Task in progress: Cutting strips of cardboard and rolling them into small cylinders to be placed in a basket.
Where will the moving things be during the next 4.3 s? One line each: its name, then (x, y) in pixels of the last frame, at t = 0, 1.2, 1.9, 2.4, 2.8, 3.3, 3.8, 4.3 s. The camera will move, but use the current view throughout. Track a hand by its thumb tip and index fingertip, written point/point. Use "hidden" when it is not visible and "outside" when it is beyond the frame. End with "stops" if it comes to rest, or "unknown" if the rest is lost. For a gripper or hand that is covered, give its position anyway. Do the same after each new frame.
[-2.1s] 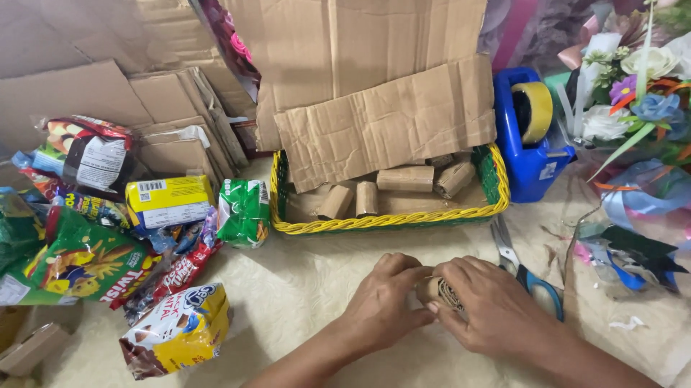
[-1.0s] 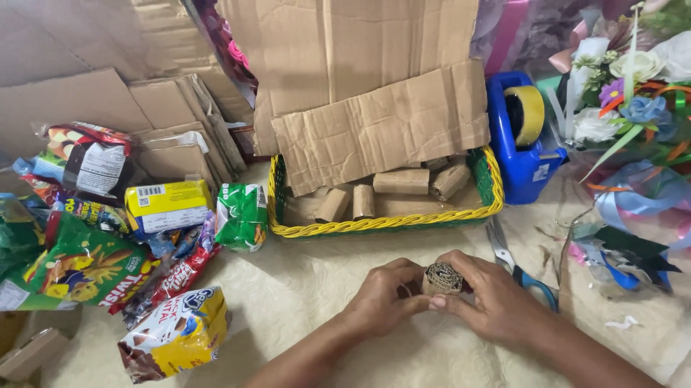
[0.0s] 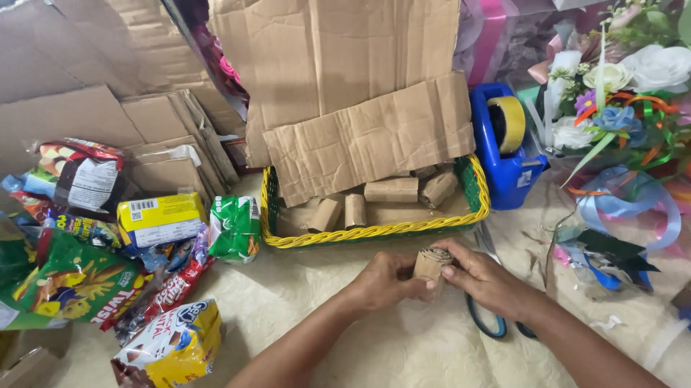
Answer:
rolled cardboard cylinder: (431, 268) (454, 211) (464, 214) stops
left hand: (435, 285)/(436, 279) (457, 226)/(460, 207) (466, 230)/(469, 211) stops
right hand: (442, 269)/(428, 252) (507, 166)/(535, 168) (499, 179)/(534, 159) (497, 186)/(537, 172) (540, 163)/(559, 174) (520, 168)/(523, 179) (539, 185)/(542, 205) (526, 201)/(537, 225)

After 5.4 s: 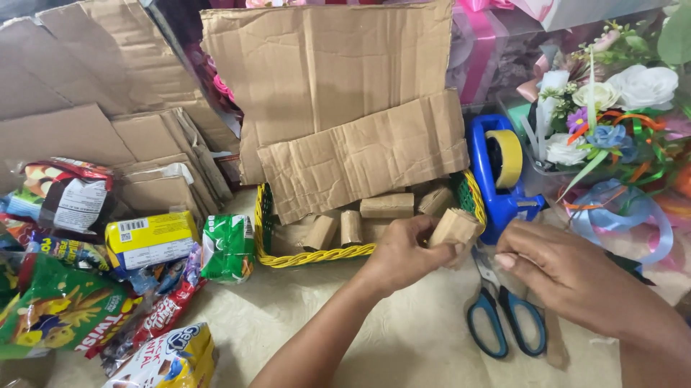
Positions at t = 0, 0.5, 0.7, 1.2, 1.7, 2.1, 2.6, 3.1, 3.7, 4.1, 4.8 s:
rolled cardboard cylinder: (455, 234) (451, 235) (451, 235) (450, 231) (446, 227) (450, 230) (470, 257) stops
left hand: (454, 247)/(454, 235) (458, 253)/(439, 252) (458, 254)/(437, 252) (474, 246)/(443, 227) (456, 233)/(436, 218) (456, 236)/(437, 226) (464, 244)/(460, 260) (461, 241)/(458, 260) (467, 248)/(452, 264) (465, 247)/(469, 258) (464, 245)/(473, 249)
right hand: (499, 255)/(516, 274) (476, 248)/(495, 261) (474, 245)/(489, 253) (484, 245)/(489, 248) (461, 242)/(479, 250) (467, 246)/(483, 242) (484, 275)/(472, 261) (532, 192)/(539, 198) (530, 182)/(530, 201) (530, 212)/(535, 231) (527, 217)/(539, 240)

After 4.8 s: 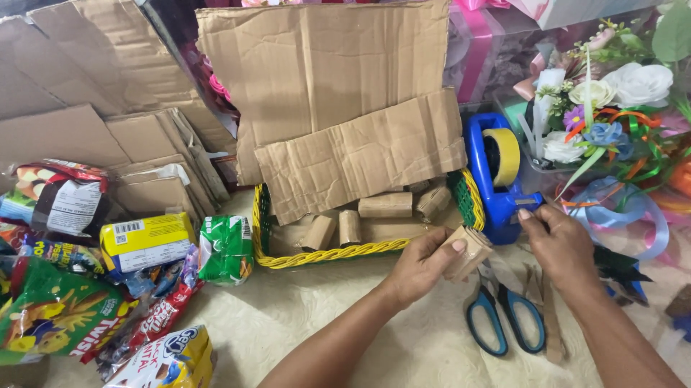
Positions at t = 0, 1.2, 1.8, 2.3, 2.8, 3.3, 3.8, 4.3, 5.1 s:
rolled cardboard cylinder: (465, 252) (462, 228) (457, 221) (455, 220) (465, 229) (476, 258) (469, 243) (421, 256) (422, 271)
blue-handled scissors: (492, 285) (492, 285) (492, 285) (492, 285) (492, 285) (492, 285) (492, 285) (504, 295) (551, 319)
left hand: (461, 241)/(469, 246) (448, 227)/(459, 202) (458, 235)/(450, 198) (454, 234)/(444, 197) (453, 233)/(463, 211) (461, 250)/(480, 255) (471, 267)/(476, 232) (416, 259)/(433, 264) (421, 269)/(437, 261)
right hand: (523, 213)/(534, 237) (470, 260)/(493, 270) (473, 259)/(481, 265) (458, 246)/(479, 254) (474, 258)/(477, 220) (469, 283)/(469, 261) (523, 304)/(537, 292) (492, 322)/(519, 305) (561, 343)/(569, 319)

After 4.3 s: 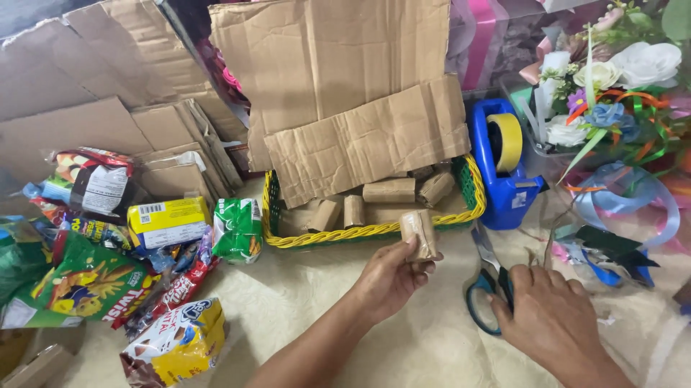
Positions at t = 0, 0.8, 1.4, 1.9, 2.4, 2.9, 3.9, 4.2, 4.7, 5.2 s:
rolled cardboard cylinder: (420, 236) (420, 250) (436, 270) (432, 259) stops
blue-handled scissors: (494, 269) (538, 290) (541, 267) (511, 247) (442, 229) (449, 226) (442, 235) (441, 237) (445, 234) (453, 228)
left hand: (415, 239)/(432, 245) (418, 246)/(436, 241) (455, 298)/(446, 259) (444, 277)/(427, 255) (439, 277)/(429, 254) (440, 279)/(426, 264) (436, 279)/(421, 270) (436, 276)/(424, 258) (435, 281)/(424, 267) (441, 277)/(428, 248)
right hand: (493, 304)/(520, 288) (559, 324)/(570, 301) (556, 283)/(538, 273) (502, 256)/(491, 248) (440, 232)/(437, 248) (446, 227)/(433, 235) (439, 236)/(430, 248) (443, 236)/(429, 239) (444, 233)/(429, 237) (448, 227)/(433, 232)

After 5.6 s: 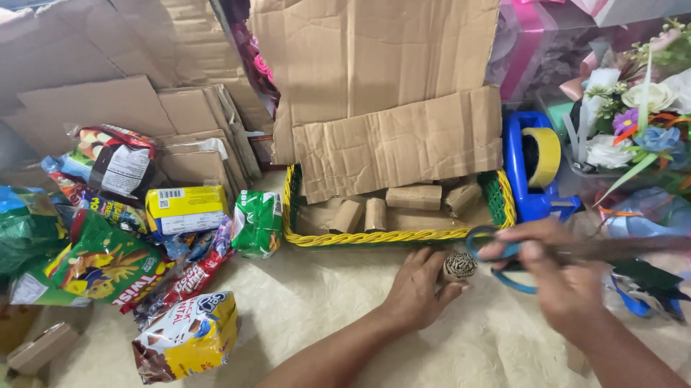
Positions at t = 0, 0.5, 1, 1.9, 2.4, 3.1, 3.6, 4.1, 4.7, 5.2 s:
blue-handled scissors: (537, 254) (507, 257) (497, 255) (548, 236) (538, 249) (508, 245) (533, 240) (538, 253) (515, 238) (511, 236)
left hand: (466, 286)/(454, 253) (463, 285)/(451, 253) (460, 285)/(444, 269) (459, 285)/(451, 252) (460, 287)/(453, 255) (457, 287)/(451, 256) (458, 285)/(450, 255) (461, 286)/(452, 256) (459, 286)/(451, 255) (471, 291)/(450, 242)
right hand: (525, 247)/(504, 239) (490, 253)/(469, 250) (474, 252)/(454, 249) (530, 225)/(503, 221) (515, 242)/(487, 237) (484, 245)/(460, 245) (507, 234)/(479, 228) (519, 247)/(492, 240) (492, 235)/(468, 238) (488, 233)/(464, 234)

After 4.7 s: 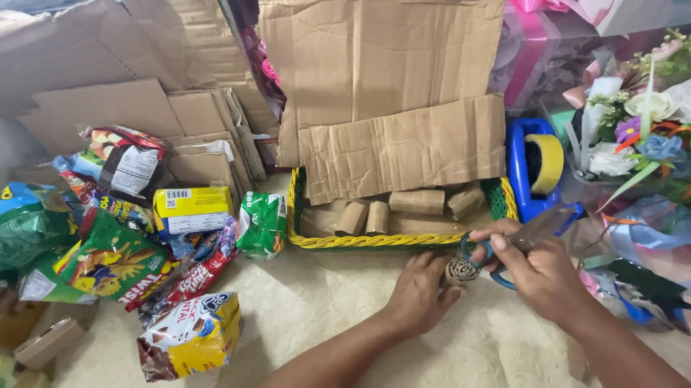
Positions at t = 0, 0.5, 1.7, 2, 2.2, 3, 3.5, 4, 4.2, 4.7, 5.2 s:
rolled cardboard cylinder: (460, 272) (458, 271) (447, 240) (451, 247) (460, 256) (347, 176) (332, 197) (316, 219) stops
blue-handled scissors: (517, 242) (513, 241) (559, 232) (557, 231) (557, 231) (547, 229) (544, 232) (535, 234) (540, 230) (508, 244) (527, 225)
creased cardboard strip: (403, 148) (403, 148) (403, 148) (403, 148) (403, 148) (403, 148) (402, 145) (386, 136) (367, 136) (361, 204) (413, 156)
left hand: (460, 290)/(453, 259) (473, 295)/(452, 246) (449, 255)/(444, 229) (472, 281)/(446, 221) (466, 276)/(458, 236) (362, 183)/(343, 160) (336, 179)/(327, 172) (288, 164)/(281, 137) (244, 150)/(213, 127) (252, 147)/(234, 132) (383, 201)/(364, 157)
right hand: (495, 239)/(470, 242) (490, 237)/(466, 238) (534, 221)/(508, 220) (530, 221)/(504, 221) (528, 221)/(503, 221) (522, 221)/(499, 221) (519, 224)/(496, 224) (512, 227)/(489, 230) (517, 224)/(501, 211) (484, 251)/(472, 250) (495, 223)/(497, 224)

